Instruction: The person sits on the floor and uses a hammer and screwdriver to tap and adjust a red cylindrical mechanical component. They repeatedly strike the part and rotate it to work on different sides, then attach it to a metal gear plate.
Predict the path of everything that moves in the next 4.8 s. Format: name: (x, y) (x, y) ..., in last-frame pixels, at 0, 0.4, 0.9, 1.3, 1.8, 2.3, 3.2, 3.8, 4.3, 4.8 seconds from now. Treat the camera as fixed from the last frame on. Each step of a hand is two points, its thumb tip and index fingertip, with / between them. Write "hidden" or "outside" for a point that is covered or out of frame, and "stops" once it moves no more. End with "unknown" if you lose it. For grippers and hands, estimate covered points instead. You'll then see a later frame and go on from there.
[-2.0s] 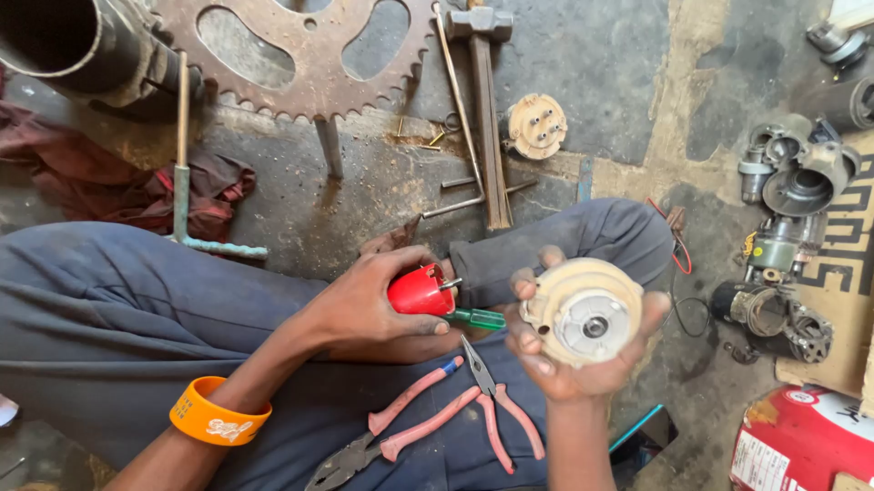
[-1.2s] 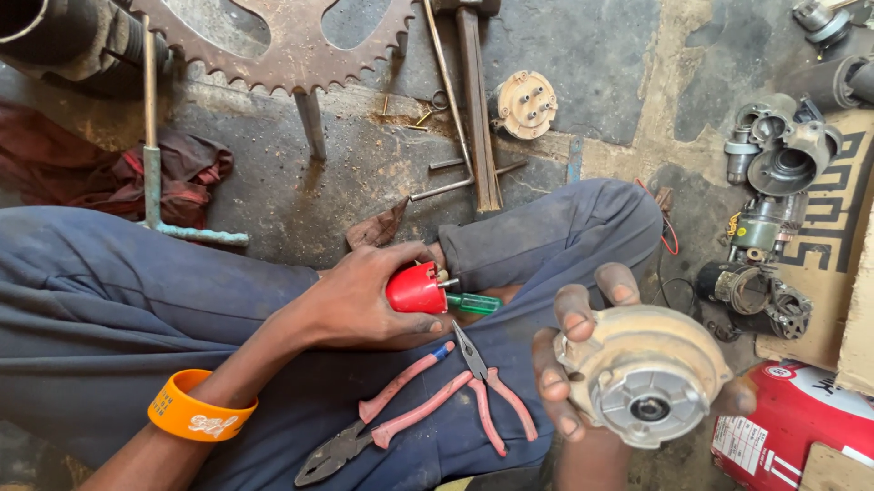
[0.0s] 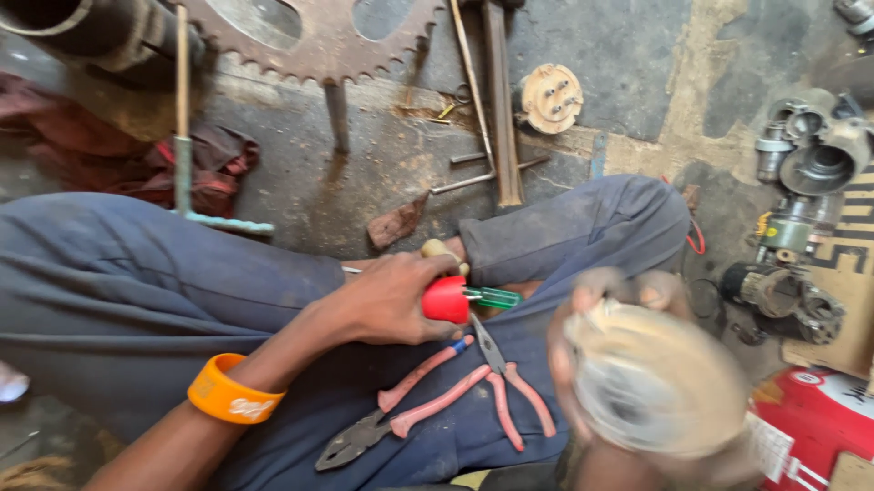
round beige metal gear plate: (655, 381) (588, 400) (592, 426) (575, 416) (563, 400) (583, 310) (493, 276) (498, 291) (493, 296) (489, 299)
right hand: (668, 369)/(622, 292) (532, 439)/(673, 294) (532, 442)/(706, 346) (529, 433)/(668, 343) (527, 422)/(625, 333) (561, 376)/(618, 233) (525, 294)/(484, 228) (519, 269)/(480, 277) (509, 273)/(477, 275) (495, 283)/(470, 271)

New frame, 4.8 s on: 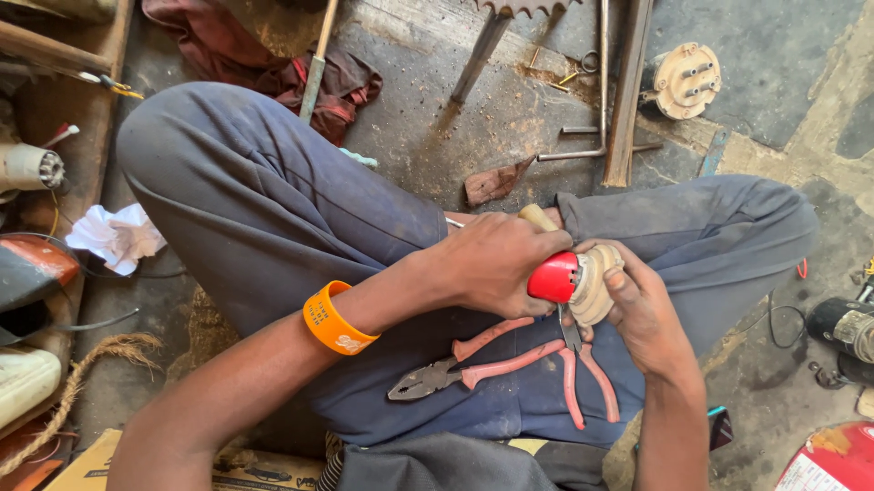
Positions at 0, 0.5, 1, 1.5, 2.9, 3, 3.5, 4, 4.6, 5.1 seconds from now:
red cylindrical motor: (549, 277) (548, 277) (546, 279) (543, 280) (536, 284) (534, 286) (528, 289) (530, 287) (536, 286) (518, 311)
round beige metal gear plate: (595, 285) (596, 284) (592, 284) (588, 289) (578, 290) (577, 291) (566, 295) (570, 295) (584, 277) (558, 313)
left hand: (547, 306)/(560, 254) (544, 305)/(565, 249) (538, 308)/(563, 253) (543, 308)/(546, 265) (530, 314)/(555, 259) (530, 314)/(551, 265) (524, 312)/(534, 270) (526, 308)/(536, 275) (544, 316)/(540, 270) (521, 341)/(514, 303)
right hand: (617, 270)/(575, 251) (596, 291)/(580, 242) (582, 321)/(585, 237) (573, 336)/(579, 244) (545, 320)/(565, 242) (541, 328)/(566, 238) (529, 323)/(549, 254) (541, 317)/(558, 257) (588, 280)/(565, 231) (549, 309)/(534, 274)

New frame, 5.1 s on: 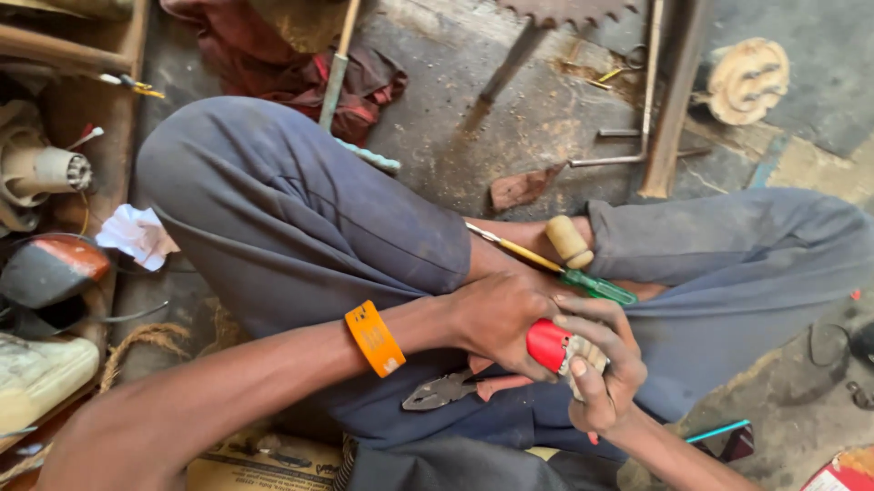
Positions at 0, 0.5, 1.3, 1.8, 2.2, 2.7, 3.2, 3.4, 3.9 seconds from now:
red cylindrical motor: (545, 344) (532, 338) (537, 341) (533, 335) (535, 336) (530, 340) (547, 314) (553, 324) (554, 361)
round beige metal gear plate: (586, 361) (573, 342) (581, 333) (575, 337) (578, 338) (572, 345) (598, 320) (629, 325) (624, 373)
left hand: (546, 377)/(541, 333) (536, 369)/(549, 328) (537, 371)/(543, 325) (542, 362)/(559, 323) (541, 365)/(552, 321) (534, 366)/(552, 324) (544, 352)/(547, 308) (587, 319)/(581, 319) (577, 330)/(575, 358)
right hand: (577, 357)/(563, 315) (563, 347)/(551, 315) (565, 339)/(554, 304) (558, 344)/(550, 311) (560, 341)/(552, 304) (553, 348)/(541, 312) (591, 313)/(573, 266) (685, 274)/(599, 242) (632, 367)/(593, 312)

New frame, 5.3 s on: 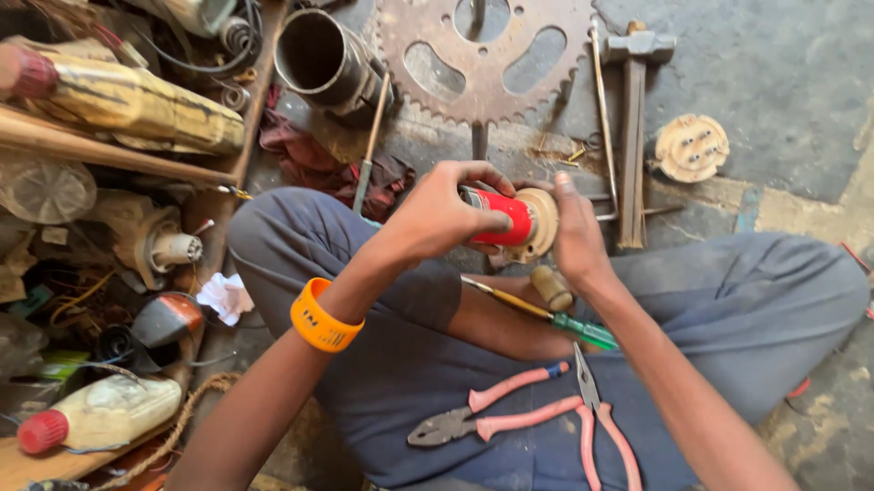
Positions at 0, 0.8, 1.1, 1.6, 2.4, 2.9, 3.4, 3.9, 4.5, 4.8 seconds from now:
red cylindrical motor: (497, 217) (506, 191) (517, 184) (500, 181) (500, 181) (503, 181) (495, 179) (500, 178) (505, 177) (508, 173)
round beige metal gear plate: (537, 224) (514, 189) (523, 182) (514, 178) (514, 178) (520, 177) (512, 175) (500, 177) (512, 172) (517, 170)
hammer with wooden handle: (634, 131) (634, 131) (634, 131) (634, 131) (621, 116) (622, 121) (733, 125) (616, 210) (600, 213) (603, 215)
left hand: (508, 222)/(511, 203) (507, 211)/(502, 167) (506, 210)/(501, 171) (498, 216)/(494, 146) (503, 219)/(491, 145) (495, 209)/(498, 160) (503, 205)/(491, 160) (479, 205)/(474, 179) (499, 211)/(493, 171) (495, 198)/(495, 164)
right hand: (562, 171)/(512, 186) (585, 153)/(569, 149) (583, 154)/(578, 144) (573, 165)/(571, 153) (606, 113)/(637, 107) (612, 100)/(628, 103) (698, 130)/(718, 110) (565, 232)/(541, 176) (547, 224)/(524, 176) (546, 223)/(524, 180)

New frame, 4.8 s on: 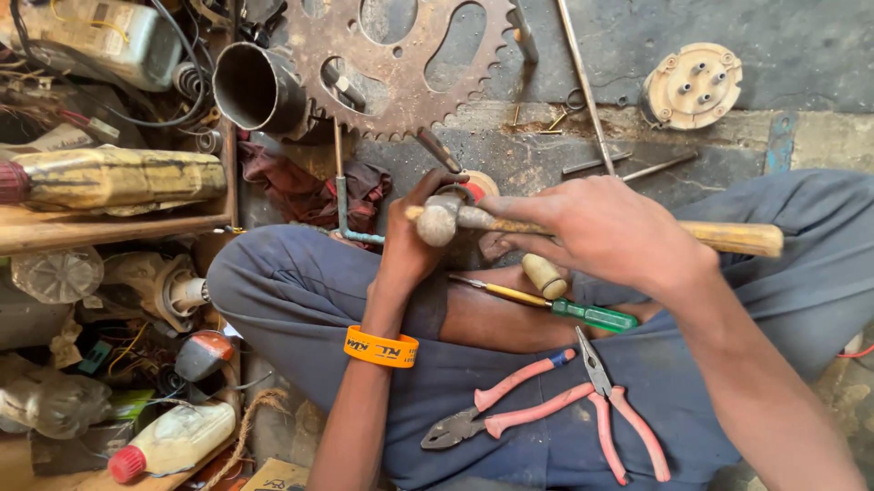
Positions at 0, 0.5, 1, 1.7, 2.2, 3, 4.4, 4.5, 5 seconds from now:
red cylindrical motor: (468, 194) (465, 206) (475, 220) (488, 217) (478, 224) (476, 227) (459, 229) (462, 228) hidden
round beige metal gear plate: (482, 184) (491, 196) (505, 208) (510, 207) (506, 225) (503, 227) hidden hidden hidden
hammer with wooden handle: (580, 228) (630, 181) (624, 177) (637, 185) (637, 185) (637, 185) (643, 203) (652, 227) (571, 241)
left hand: (467, 216)/(459, 180) (482, 241)/(460, 181) (479, 242)/(485, 182) (492, 242)/(476, 181) (476, 240)/(479, 191) (483, 242)/(473, 191) (482, 249)/(475, 203) (486, 247)/(474, 198) (480, 250)/(479, 210)
right hand: (514, 248)/(484, 200) (574, 176)/(569, 124) (567, 156)/(570, 117) (564, 157)/(564, 116) (515, 221)/(478, 191) (513, 228)/(481, 190) (593, 233)/(602, 170) (566, 250)/(542, 199) (526, 269)/(474, 226)

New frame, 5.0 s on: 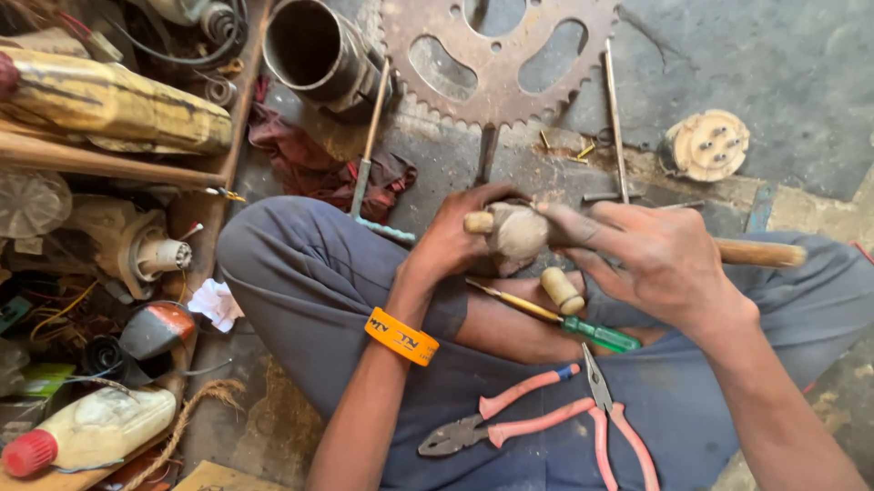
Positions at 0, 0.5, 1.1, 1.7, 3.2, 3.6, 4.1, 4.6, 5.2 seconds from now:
red cylindrical motor: hidden hidden (511, 215) (516, 223) (513, 238) (509, 240) (507, 242) (502, 233) (483, 221)
round beige metal gear plate: hidden hidden (537, 211) (545, 216) (563, 241) (562, 243) (562, 242) (550, 236) (516, 218)
hammer with wooden handle: (621, 240) (632, 234) (698, 205) (660, 195) (687, 208) stops
left hand: (522, 242)/(526, 205) (524, 243)/(524, 204) (528, 241)/(522, 196) (524, 249)/(528, 199) (506, 241)/(505, 232) (511, 248)/(504, 240) (510, 252)/(506, 245) (508, 240)/(499, 233) (493, 217)/(488, 212)
right hand: (579, 260)/(547, 210) (582, 252)/(548, 202) (645, 196)/(640, 157) (638, 184)/(630, 149) (570, 230)/(541, 208) (574, 235)/(543, 210) (573, 247)/(545, 208) (563, 233)/(543, 211) (533, 210)/(507, 205)

